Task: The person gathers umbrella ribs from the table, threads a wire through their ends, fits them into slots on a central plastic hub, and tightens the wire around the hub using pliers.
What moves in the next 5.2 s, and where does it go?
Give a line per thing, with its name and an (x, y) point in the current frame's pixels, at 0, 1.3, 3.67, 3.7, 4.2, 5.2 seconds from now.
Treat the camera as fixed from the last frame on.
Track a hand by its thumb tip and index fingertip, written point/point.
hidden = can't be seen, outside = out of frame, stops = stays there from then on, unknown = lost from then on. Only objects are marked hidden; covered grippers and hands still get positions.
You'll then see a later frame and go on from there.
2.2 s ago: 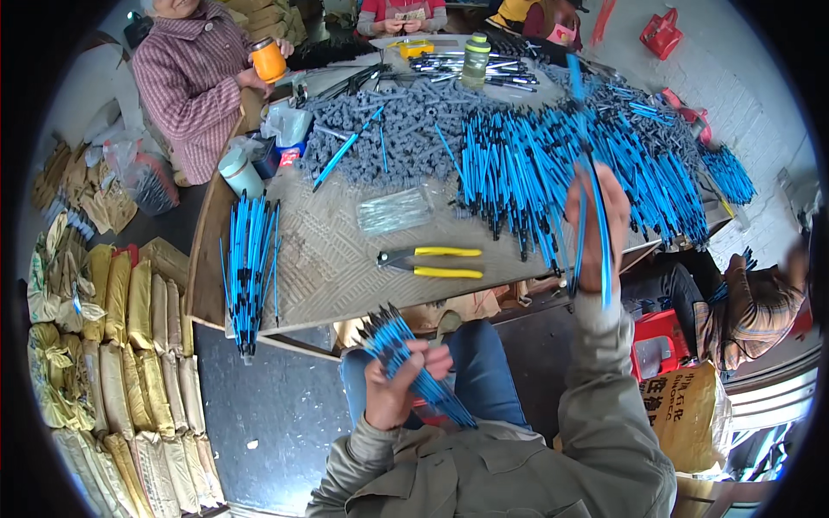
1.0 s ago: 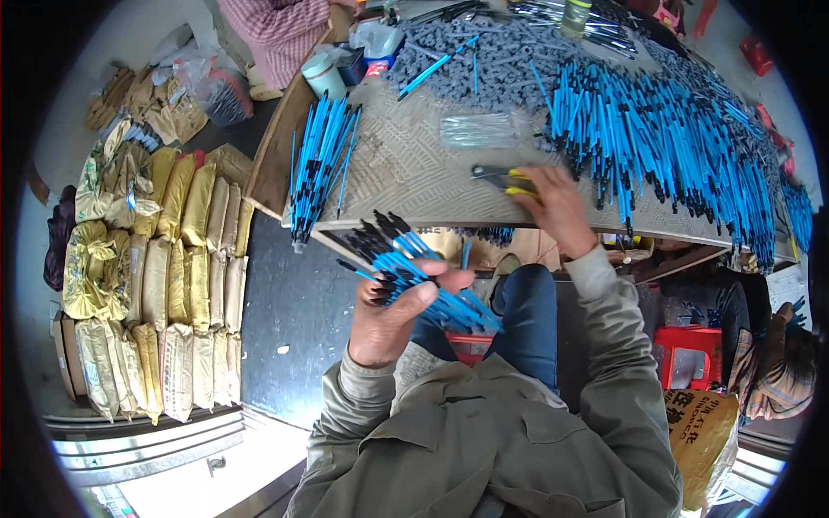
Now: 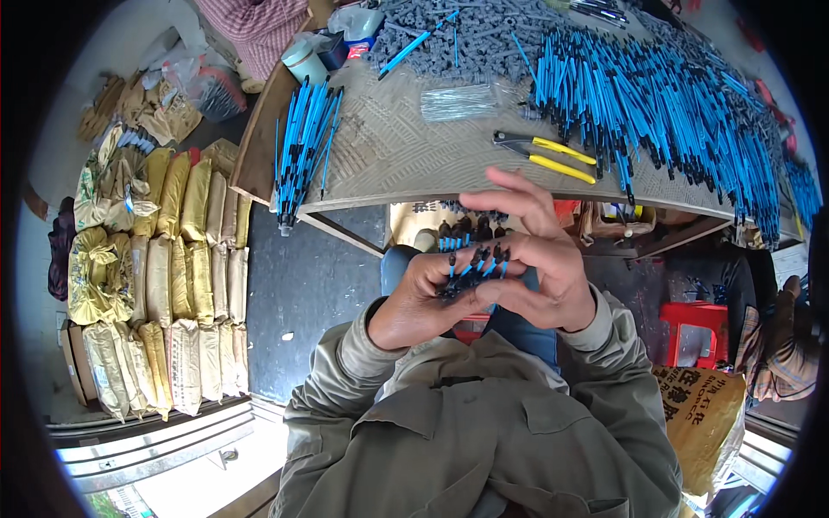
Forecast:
bundle of blue umbrella ribs: (471, 259) (438, 212) (424, 176) stops
thin metal wire: hidden hidden (451, 169) (451, 169) (446, 163) (428, 159)
left hand: (492, 292)/(508, 263) (474, 188)/(485, 179) (440, 197)/(441, 177) stops
right hand: (483, 296)/(482, 256) (512, 279)/(423, 275) (465, 174)/(451, 155) (465, 174)/(450, 154) (467, 173)/(449, 150) (461, 177)/(440, 151)

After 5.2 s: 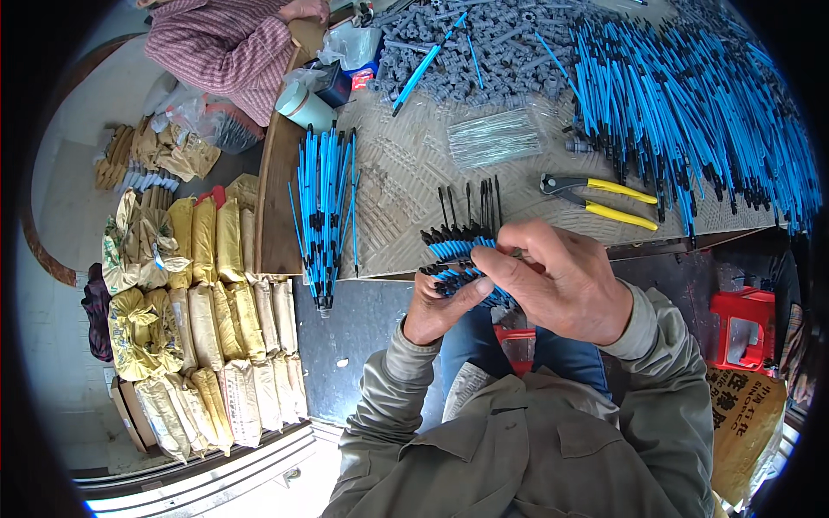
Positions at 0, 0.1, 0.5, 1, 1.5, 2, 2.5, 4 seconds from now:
thin metal wire: (469, 262) (469, 262) (464, 263) (462, 272) (467, 268) (470, 265) (449, 260) (454, 267)
thin metal wire: hidden hidden hidden hidden hidden (486, 125) (502, 219) (481, 223)
left hand: (488, 286)/(482, 256) (490, 287)/(483, 255) (489, 288)/(486, 260) (489, 296)/(488, 277) (498, 293)/(495, 267) (495, 287)/(494, 254) stops
right hand: (509, 273)/(484, 257) (512, 275)/(485, 259) (509, 273)/(487, 258) (508, 275)/(487, 265) (500, 267)/(467, 250) (500, 126)/(500, 120) (528, 222)/(521, 210) (518, 225)/(511, 217)

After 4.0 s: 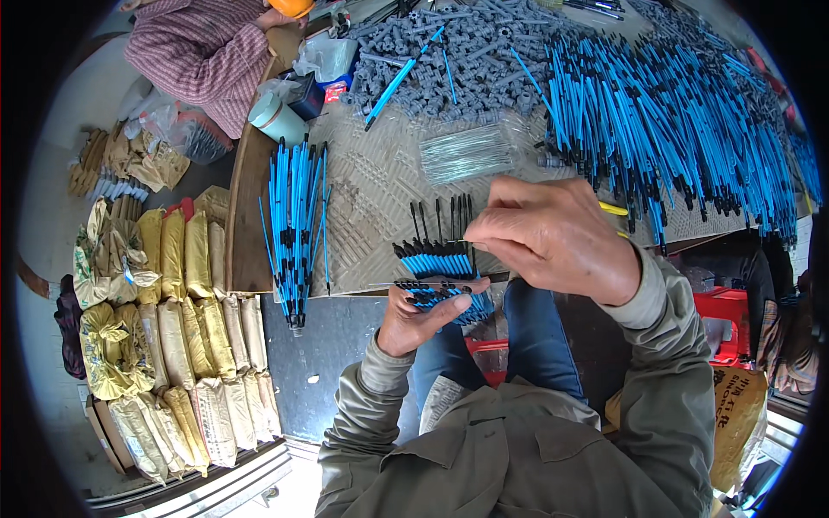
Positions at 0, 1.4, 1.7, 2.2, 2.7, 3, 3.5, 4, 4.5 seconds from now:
bundle of blue umbrella ribs: (440, 268) (431, 272) (428, 274) (425, 276) (427, 281) (427, 279) (442, 268) (451, 281) (459, 310)
thin metal wire: (427, 284) (430, 292) (430, 293) (429, 296) (431, 301) (433, 304) (431, 295) (468, 320) (476, 353)
thin metal wire: (456, 241) (430, 250) (424, 251) (414, 256) (412, 262) (406, 262) (439, 252) (463, 280) (475, 326)
left hand: (466, 300)/(468, 267) (465, 307)/(476, 287) (466, 308)/(477, 287) (464, 311)/(474, 292) (464, 317)/(477, 298) (466, 317)/(477, 296) (468, 314)/(479, 292) (469, 328)/(482, 307) (472, 354)/(485, 318)
right hand: (492, 243)/(486, 235) (453, 267)/(442, 243) (441, 267)/(424, 239) (427, 277)/(412, 249) (429, 285)/(409, 255) (417, 283)/(416, 253) (500, 272)/(488, 240) (466, 286)/(426, 250) (462, 291)/(434, 255)

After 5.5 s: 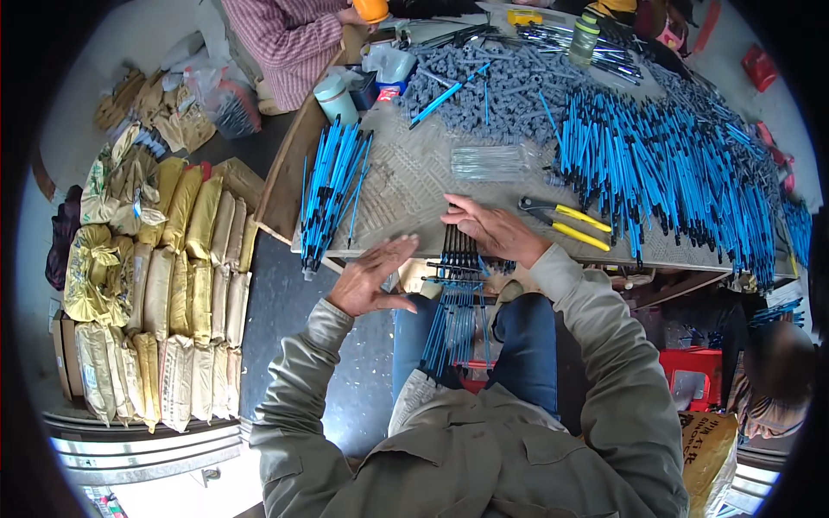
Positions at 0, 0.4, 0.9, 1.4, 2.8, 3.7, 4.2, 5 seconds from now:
thin metal wire: (464, 285) (466, 295) (474, 294) hidden (465, 310) hidden hidden hidden
thin metal wire: (464, 269) (468, 284) (476, 286) hidden (470, 298) hidden hidden (470, 280)
left hand: (410, 308)/(410, 242) (436, 303)/(474, 241) (443, 295)/(480, 235) (448, 299)/(481, 240) (438, 287)/(478, 236) unknown
right hand: (461, 228)/(449, 201) (463, 220)/(451, 194) (489, 146)/(492, 146) (507, 156)/(507, 151) (520, 214)/(503, 203) (502, 208)/(487, 202) (493, 205)/(486, 201) (506, 225)/(496, 211)

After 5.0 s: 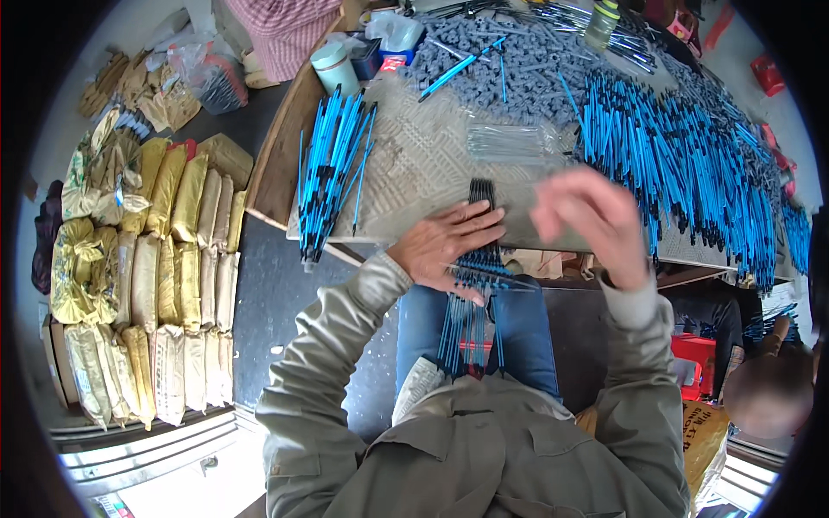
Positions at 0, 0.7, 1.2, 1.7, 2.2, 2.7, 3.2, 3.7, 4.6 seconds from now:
bundle of blue umbrella ribs: (477, 275) (478, 275) (474, 273) (480, 275) (490, 275) (490, 276) (485, 272) (481, 272) (541, 328)
thin metal wire: (492, 275) hidden hidden hidden hidden hidden (503, 229) (488, 232) hidden
left hand: (479, 301)/(504, 229) (486, 268)/(502, 221) (496, 274)/(498, 219) (499, 266)/(493, 215) (502, 277)/(506, 232) (507, 284)/(510, 234) (498, 269)/(495, 228) (491, 270)/(500, 229) (524, 347)/(531, 344)
right hand: (549, 227)/(540, 210) (482, 298)/(483, 265) (491, 278)/(492, 269) (495, 265)/(493, 250) outside (521, 187)/(508, 122) (504, 292)/(500, 211) (469, 268)/(460, 238) (551, 319)/(537, 306)

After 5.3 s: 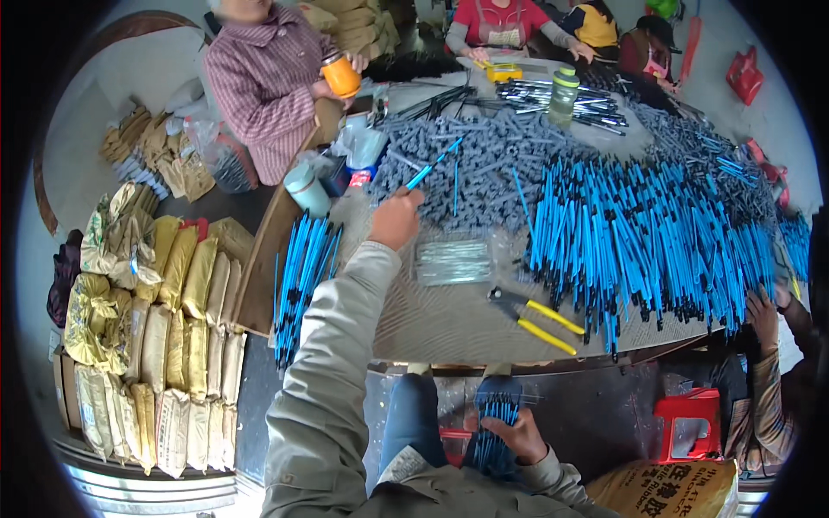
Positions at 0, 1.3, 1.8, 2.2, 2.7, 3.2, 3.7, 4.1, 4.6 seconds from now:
bundle of blue umbrella ribs: (495, 427) (489, 447) (492, 443) (499, 441) (493, 441) (487, 442) (499, 434) (491, 450) (483, 451)
thin metal wire: (508, 399) hidden hidden hidden hidden hidden hidden hidden (494, 415)
gray plastic hub: hidden hidden hidden hidden hidden (451, 459) (518, 516) (433, 427) (446, 411)
left hand: (414, 212)/(418, 200) outside (452, 505)/(472, 508) (458, 449)/(459, 448) (460, 412)/(472, 414) (448, 471)/(454, 453) outside/(530, 508) (427, 444)/(439, 420) (425, 407)/(444, 395)
right hand: (486, 421)/(477, 414) (475, 441)/(466, 432) (483, 433)/(473, 426) (499, 429)/(494, 418) (494, 424)/(488, 413) (484, 429)/(474, 418) (495, 410)/(484, 401) (478, 441)/(470, 428) (469, 446)/(457, 431)

